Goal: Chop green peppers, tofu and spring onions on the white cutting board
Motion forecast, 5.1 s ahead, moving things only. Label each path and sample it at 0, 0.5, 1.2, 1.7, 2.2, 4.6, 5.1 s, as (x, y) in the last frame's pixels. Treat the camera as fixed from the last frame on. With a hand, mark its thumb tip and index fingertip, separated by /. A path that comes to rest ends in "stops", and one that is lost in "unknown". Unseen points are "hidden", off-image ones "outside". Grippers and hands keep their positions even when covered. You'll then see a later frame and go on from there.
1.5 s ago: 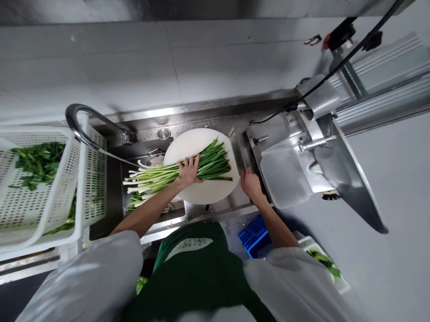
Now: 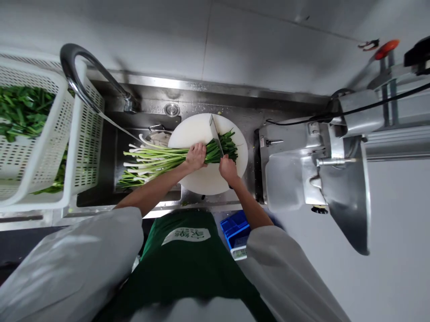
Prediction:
steel cleaver with black handle: (216, 138) (216, 137) (205, 140) (223, 136) (203, 148) (202, 144) (248, 159)
large bunch of spring onions: (176, 157) (174, 158) (173, 156) (171, 160) (167, 164) (137, 179) (136, 176)
left hand: (208, 164)/(207, 147) (193, 171)/(192, 143) (195, 163)/(191, 146) (196, 166)/(184, 139) (190, 168)/(185, 148) (147, 169)/(147, 170) (150, 152)/(151, 145)
right hand: (224, 161)/(224, 161) (224, 159)/(225, 160) (216, 163)/(216, 162) (228, 162)/(231, 164) (214, 170)/(215, 171) (210, 159)/(213, 161) (243, 181)/(244, 183)

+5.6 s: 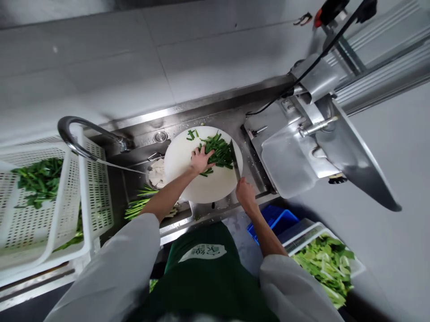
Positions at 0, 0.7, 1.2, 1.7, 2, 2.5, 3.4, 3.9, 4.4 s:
steel cleaver with black handle: (235, 162) (238, 163) (238, 165) (230, 157) (218, 149) (226, 154) (224, 164) (215, 161) (66, 219)
pile of chopped spring onion greens: (222, 152) (222, 152) (222, 152) (222, 152) (212, 156) (202, 162) (214, 160) (212, 159) (38, 192)
handful of chopped spring onion greens: (206, 156) (196, 151) outside outside (0, 196) hidden hidden hidden hidden
left hand: (216, 165)/(214, 151) (204, 159)/(201, 147) (24, 194)/outside unknown
right hand: (240, 183)/(241, 183) (246, 181)/(246, 182) (241, 182)/(247, 182) (231, 174)/(232, 172) (228, 164)/(229, 160) (237, 175)/(239, 173) (223, 182)/(228, 186) (214, 189)/(215, 193) (63, 230)/(72, 232)

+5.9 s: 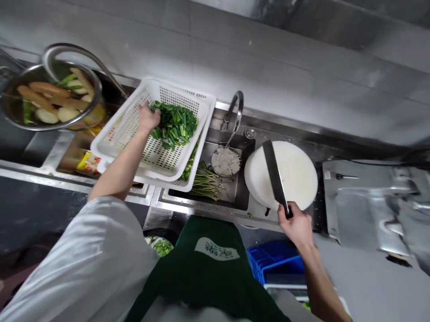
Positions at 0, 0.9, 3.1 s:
steel cleaver with black handle: (275, 174) (303, 181) (300, 182)
left hand: (162, 105)/(152, 103) (284, 186)/(286, 187) (221, 189)/(221, 184)
right hand: (280, 206)/(282, 209) (299, 200)/(304, 200) (241, 179)/(240, 176)

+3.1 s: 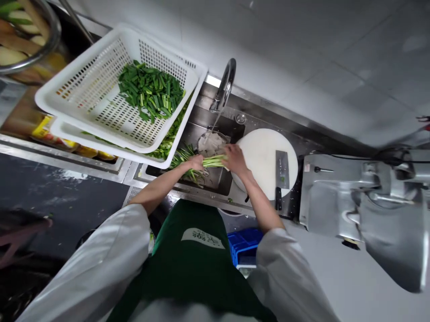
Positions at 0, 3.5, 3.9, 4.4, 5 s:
steel cleaver with black handle: (282, 171) (282, 171) (283, 171) (300, 170) (281, 172)
small bunch of trimmed spring onion stalks: (210, 162) (144, 257) (246, 179) (259, 170) (256, 172)
left hand: (202, 172)/(203, 168) (157, 263)/(154, 259) (234, 187)/(235, 179) (263, 184)/(263, 162) (262, 179)/(258, 163)

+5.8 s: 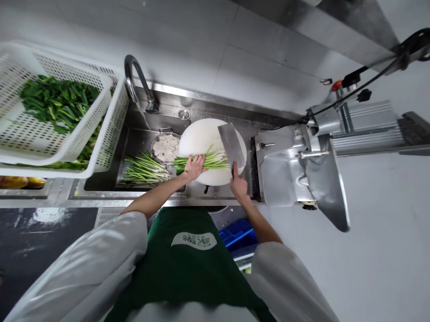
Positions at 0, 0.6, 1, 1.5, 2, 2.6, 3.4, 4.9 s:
steel cleaver with black handle: (231, 146) (235, 147) (235, 155) (230, 149) (230, 152) (244, 151) (220, 159) (217, 162)
left hand: (207, 168)/(206, 155) (207, 167)/(206, 155) (210, 157)/(204, 146) (210, 166)/(207, 150) (211, 171)/(208, 154) (215, 170)/(211, 150) (215, 166)/(211, 154) (211, 164)/(211, 156)
right hand: (234, 180)/(236, 165) (243, 177)/(242, 161) (238, 182)/(239, 170) (238, 174)/(238, 159) (238, 180)/(239, 164) (244, 175)/(244, 164) (217, 178)/(225, 169) (219, 182)/(227, 174)

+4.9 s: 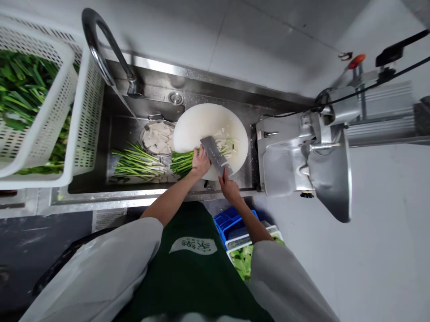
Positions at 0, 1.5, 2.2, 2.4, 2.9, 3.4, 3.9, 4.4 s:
steel cleaver with black handle: (216, 157) (211, 133) (207, 161) (207, 147) (198, 151) (202, 151) (199, 130) (197, 157)
small bunch of trimmed spring onion stalks: (198, 159) (199, 155) (194, 158) (195, 156) (198, 152) (196, 153) (197, 152) (202, 150)
left hand: (210, 157)/(208, 147) (208, 161)/(200, 145) (198, 163)/(197, 152) (202, 161)/(197, 149) (206, 161)/(199, 149) (203, 162)/(199, 147) (208, 159)/(196, 142) (200, 166)/(196, 155)
right hand: (219, 176)/(226, 167) (220, 150)/(221, 144) (210, 184)/(219, 173) (211, 168)/(219, 159) (208, 172)/(216, 160) (209, 177)/(217, 166) (213, 147)/(214, 141) (205, 180)/(212, 168)

